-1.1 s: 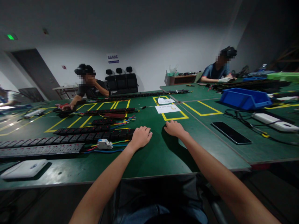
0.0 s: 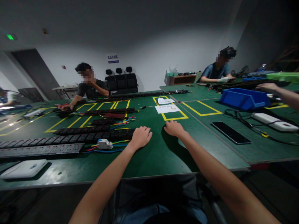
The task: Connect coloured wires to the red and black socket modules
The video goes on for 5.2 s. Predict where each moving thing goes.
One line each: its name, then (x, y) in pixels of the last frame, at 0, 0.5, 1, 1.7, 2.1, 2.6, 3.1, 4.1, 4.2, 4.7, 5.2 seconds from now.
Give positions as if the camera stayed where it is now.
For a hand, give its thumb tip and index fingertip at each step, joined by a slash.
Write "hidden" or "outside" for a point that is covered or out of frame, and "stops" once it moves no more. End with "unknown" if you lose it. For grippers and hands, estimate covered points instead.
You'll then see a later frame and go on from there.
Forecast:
long black socket module strip with coloured wires: (70, 138) (70, 138) (70, 138) (70, 138) (70, 138) (74, 138) (69, 137) (79, 138) stops
left hand: (152, 133)/(150, 130) (152, 133)/(150, 130) (152, 133)/(150, 130) (152, 134)/(151, 132) (152, 136)/(151, 131) (150, 138)/(150, 131) (150, 139)/(150, 129) (139, 135)/(139, 125) (139, 135)/(138, 125) (137, 136)/(137, 126) (137, 131)/(139, 130)
right hand: (165, 127)/(167, 126) (165, 127)/(167, 126) (165, 127)/(167, 125) (165, 127)/(168, 127) (166, 129)/(168, 128) (152, 131)/(150, 132) (152, 133)/(149, 132) (151, 135)/(148, 134) (151, 136)/(147, 136) (153, 139)/(149, 138) (154, 140)/(150, 140)

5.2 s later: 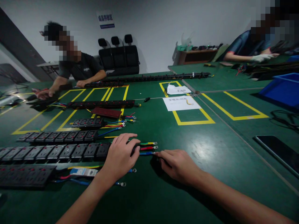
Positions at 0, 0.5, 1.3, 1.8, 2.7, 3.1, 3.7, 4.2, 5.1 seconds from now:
left hand: (137, 147)/(140, 143) (139, 144)/(140, 145) (137, 145)/(140, 147) (136, 145)/(140, 147) (135, 147)/(139, 150) (136, 148)/(140, 147) (136, 149)/(137, 147) (133, 151)/(135, 150) (133, 150)/(134, 150)
right hand: (162, 160)/(155, 158) (162, 160)/(156, 157) (161, 160)/(157, 157) (161, 160)/(157, 157) (161, 160)/(158, 158) (162, 159)/(158, 158) (151, 150)/(149, 147) (141, 146)/(143, 147) (143, 145)/(141, 148)

